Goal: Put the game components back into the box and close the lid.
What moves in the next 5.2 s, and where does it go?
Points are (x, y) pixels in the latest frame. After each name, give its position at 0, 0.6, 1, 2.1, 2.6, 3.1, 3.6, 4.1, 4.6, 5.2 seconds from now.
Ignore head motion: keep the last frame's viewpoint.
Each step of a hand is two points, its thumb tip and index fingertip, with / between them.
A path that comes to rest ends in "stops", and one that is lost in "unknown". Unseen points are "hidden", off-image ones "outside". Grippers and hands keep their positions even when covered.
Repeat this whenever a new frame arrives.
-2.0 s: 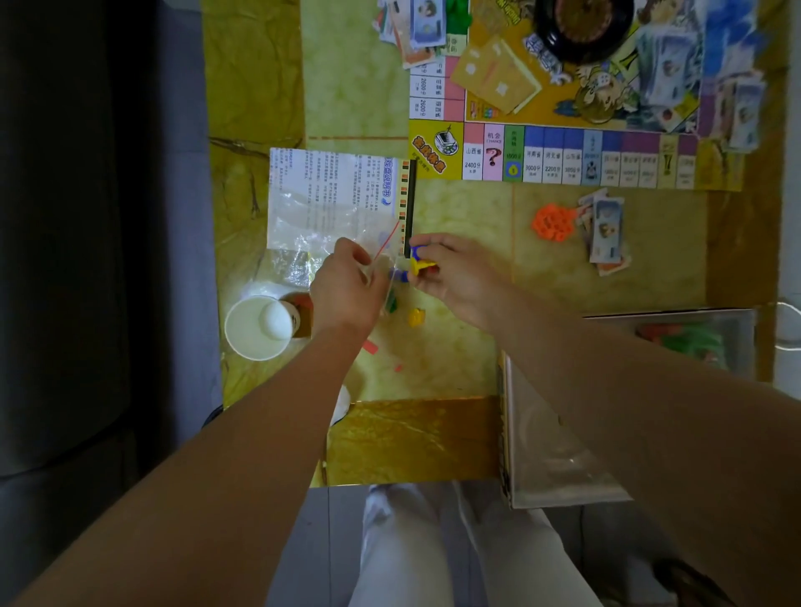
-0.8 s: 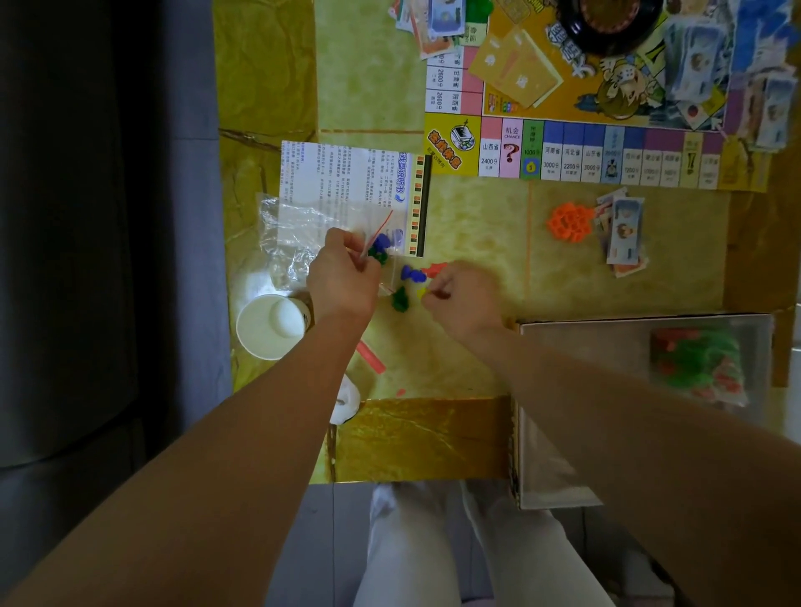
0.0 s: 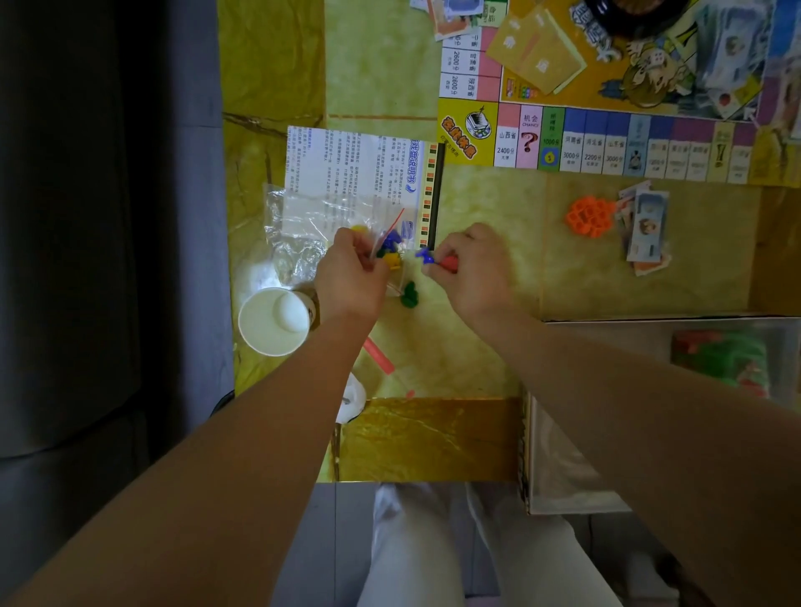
clear plastic zip bag: (333, 238) (332, 243) (328, 239) (381, 225) (529, 261) (733, 345) (685, 415) (705, 426) (730, 402) (737, 349)
blue pawn: (425, 257) (390, 244) (381, 240) (405, 229) hidden hidden hidden hidden hidden hidden
left hand: (377, 261)/(372, 250) (387, 251)/(374, 241) (369, 251)/(366, 237) (384, 214)/(383, 216) (576, 253)/(545, 255) (782, 407)/outside (717, 446)/(617, 408) (753, 487)/(731, 472) (757, 454)/(710, 415) (714, 408)/(749, 354)
right hand: (428, 265)/(439, 260) (413, 254)/(400, 236) (420, 249)/(405, 234) (423, 227)/(446, 214) (574, 246)/(580, 274) outside (763, 443)/(744, 436) (770, 457)/(767, 399) (782, 421)/(769, 405) (768, 379)/(779, 348)

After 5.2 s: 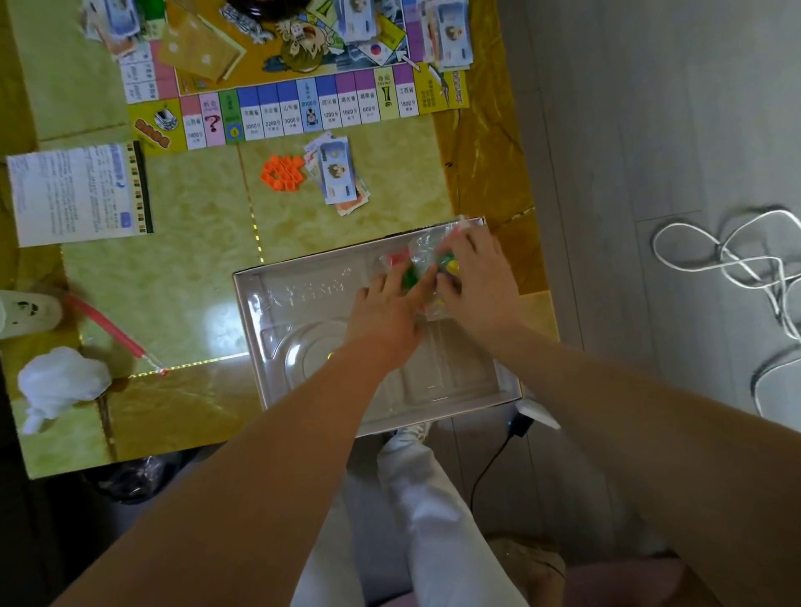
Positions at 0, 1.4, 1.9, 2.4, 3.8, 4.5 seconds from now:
clear plastic zip bag: (444, 260) (413, 248) stops
white instruction sheet: (79, 194) (49, 187) (80, 211) (18, 157) (245, 378) (225, 379)
left hand: (417, 316)/(432, 259) (72, 211)/(46, 156) (107, 204)/(84, 181) (64, 177)/(63, 169) (264, 376)/(255, 347) (257, 395)/(260, 397)
right hand: (444, 276)/(444, 246) (164, 246)/(143, 218) (178, 211)/(169, 193) (160, 183)/(211, 180) (323, 371)/(309, 333) (377, 430)/(378, 441)

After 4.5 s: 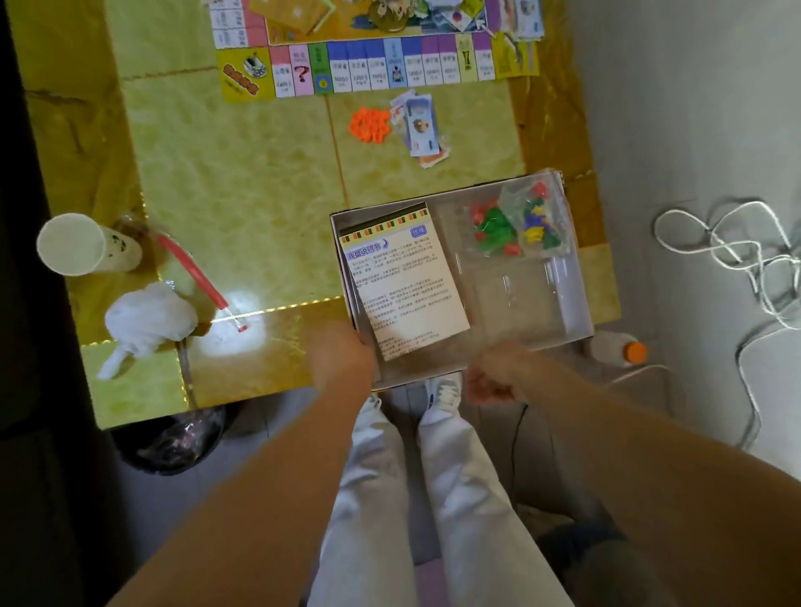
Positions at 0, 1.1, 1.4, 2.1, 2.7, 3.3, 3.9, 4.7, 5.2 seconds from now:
game box base with plastic tray: (463, 280) (463, 280) (463, 280) (461, 250) (453, 251) (452, 254) (469, 244) (483, 252) (499, 260)
yellow illustrated box lid: hidden hidden hidden hidden hidden hidden hidden (397, 262) (340, 266)
small stack of play money: (421, 126) (421, 126) (421, 126) (421, 126) (421, 126) (421, 126) (421, 126) (421, 126) (362, 130)
pile of orange tokens: (370, 124) (370, 124) (370, 124) (370, 124) (370, 124) (370, 124) (370, 124) (370, 124) (325, 120)
left hand: (356, 332)/(352, 338) (360, 329)/(364, 347) (357, 334)/(362, 344) (369, 329)/(367, 352) (384, 342)/(372, 350) (395, 347)/(376, 340) (387, 340)/(378, 327) (388, 342)/(396, 339) (355, 391)/(325, 383)
right hand: (467, 366)/(468, 376) (466, 344)/(459, 355) (465, 349)/(457, 356) (483, 327)/(478, 342) (460, 342)/(457, 327) (467, 343)/(462, 326) (471, 346)/(460, 313) (507, 368)/(498, 334) (516, 377)/(506, 346)

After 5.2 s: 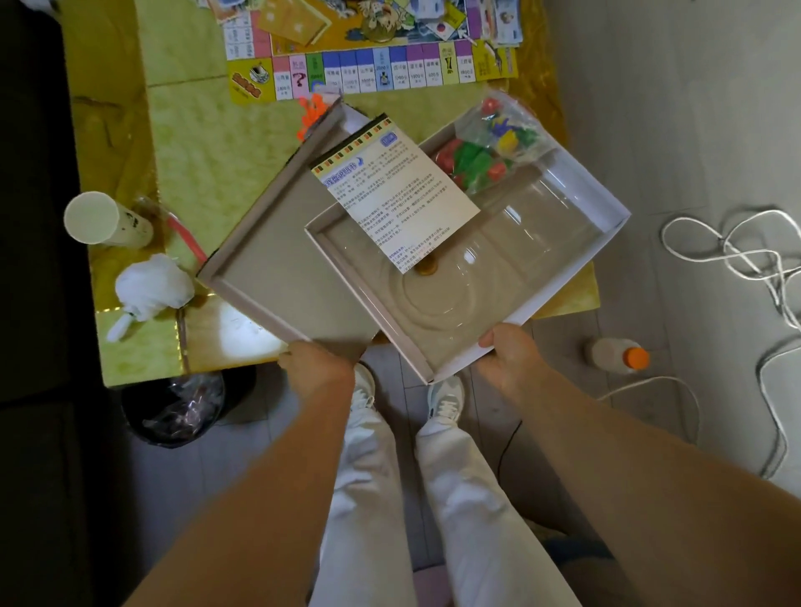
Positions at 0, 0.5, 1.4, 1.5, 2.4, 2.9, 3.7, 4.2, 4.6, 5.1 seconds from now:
white instruction sheet: (394, 193) (394, 193) (394, 193) (394, 193) (394, 193) (394, 193) (394, 193) (394, 193) (394, 193) (478, 130)
game box base with plastic tray: (467, 240) (490, 246) (564, 216) (568, 224) (544, 233) (523, 222) (538, 216) stops
yellow illustrated box lid: (319, 244) (322, 236) (351, 157) (342, 154) (295, 100) (322, 49) (384, 79) (449, 72) (609, 8) (658, 50)
small stack of play money: (344, 123) (287, 129) hidden hidden hidden hidden hidden (284, 132) stops
pile of orange tokens: (310, 114) (264, 120) (260, 114) stops
left hand: (328, 359)/(302, 352) (334, 360)/(319, 352) (365, 296)/(327, 269) (365, 290)/(324, 266) (312, 246)/(272, 206) (314, 220)/(280, 182) (349, 232)/(320, 193) (398, 223)/(373, 181) (467, 156)/(469, 146) (484, 195)/(484, 149)
right hand: (480, 351)/(472, 322) (500, 349)/(490, 330) (560, 332)/(566, 304) (563, 337)/(567, 304) (529, 328)/(523, 306) (482, 302)/(485, 292) (507, 294)/(511, 299) (501, 182)/(486, 203) (552, 169)/(542, 167) (590, 172)/(583, 169)

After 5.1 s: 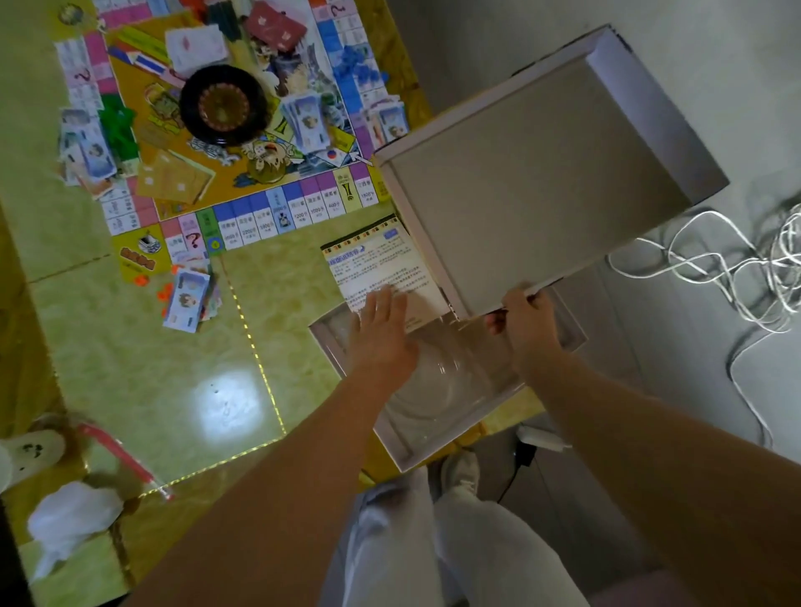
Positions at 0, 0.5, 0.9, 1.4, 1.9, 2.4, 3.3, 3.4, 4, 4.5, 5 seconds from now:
white instruction sheet: (386, 275) (390, 310) (399, 321) (446, 400) (555, 488) (555, 488) hidden hidden hidden hidden hidden
yellow illustrated box lid: (544, 175) (531, 184) (536, 197) (535, 244) (617, 295) (705, 159) (482, 336) (479, 325) (457, 330) (451, 328) (431, 337)
left hand: (408, 337)/(398, 285) (410, 374)/(407, 350) (424, 392)/(412, 337) (446, 406)/(436, 332) (547, 400)/(547, 384) (638, 346)/(597, 312) (402, 415)/(402, 424) (393, 402)/(391, 415) (360, 391)/(345, 391) (366, 389)/(359, 397) (363, 373)/(312, 371)
right hand: (508, 299)/(501, 290) (504, 311)/(497, 300) (514, 322)/(506, 311) (531, 349)/(523, 341) (682, 354)/(686, 375) (696, 331)/(641, 334) (546, 354)/(511, 372) (535, 358)/(520, 383) (493, 387)/(496, 396) (473, 384)/(479, 391) (491, 351)/(494, 354)

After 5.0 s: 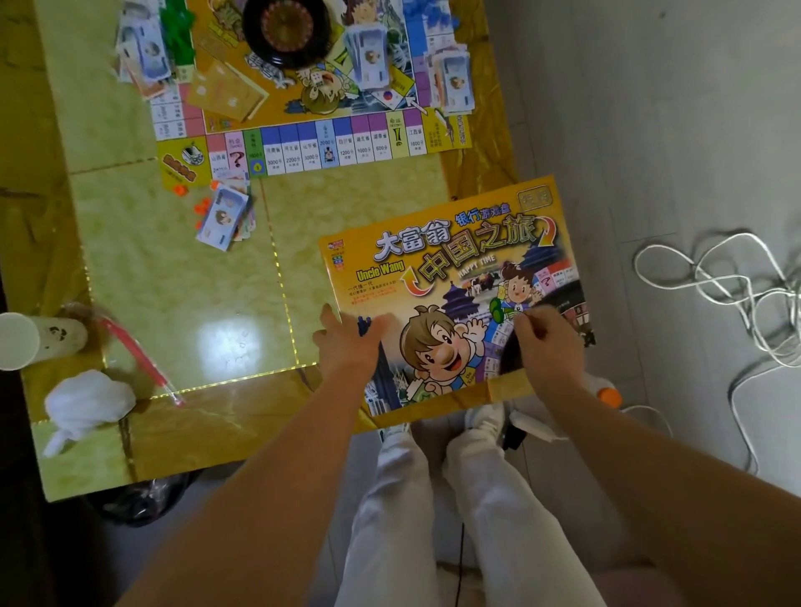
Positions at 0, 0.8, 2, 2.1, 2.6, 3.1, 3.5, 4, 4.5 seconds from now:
yellow illustrated box lid: (458, 293) (459, 294) (484, 261) (482, 261) (480, 260) (473, 256) (551, 257) (659, 212) (585, 225)
left hand: (385, 316)/(334, 308) (388, 319)/(355, 336) (460, 308)/(417, 272) (459, 306)/(419, 276) (448, 314)/(416, 267) (439, 286)/(413, 308) (509, 266)/(465, 280) (618, 218)/(578, 240) (537, 240)/(519, 248)
right hand: (516, 315)/(518, 320) (541, 295)/(544, 302) (512, 297)/(506, 244) (511, 297)/(505, 246) (502, 251)/(500, 227) (536, 244)/(563, 245) (625, 281)/(615, 281) (728, 231)/(692, 255) (631, 262)/(621, 270)

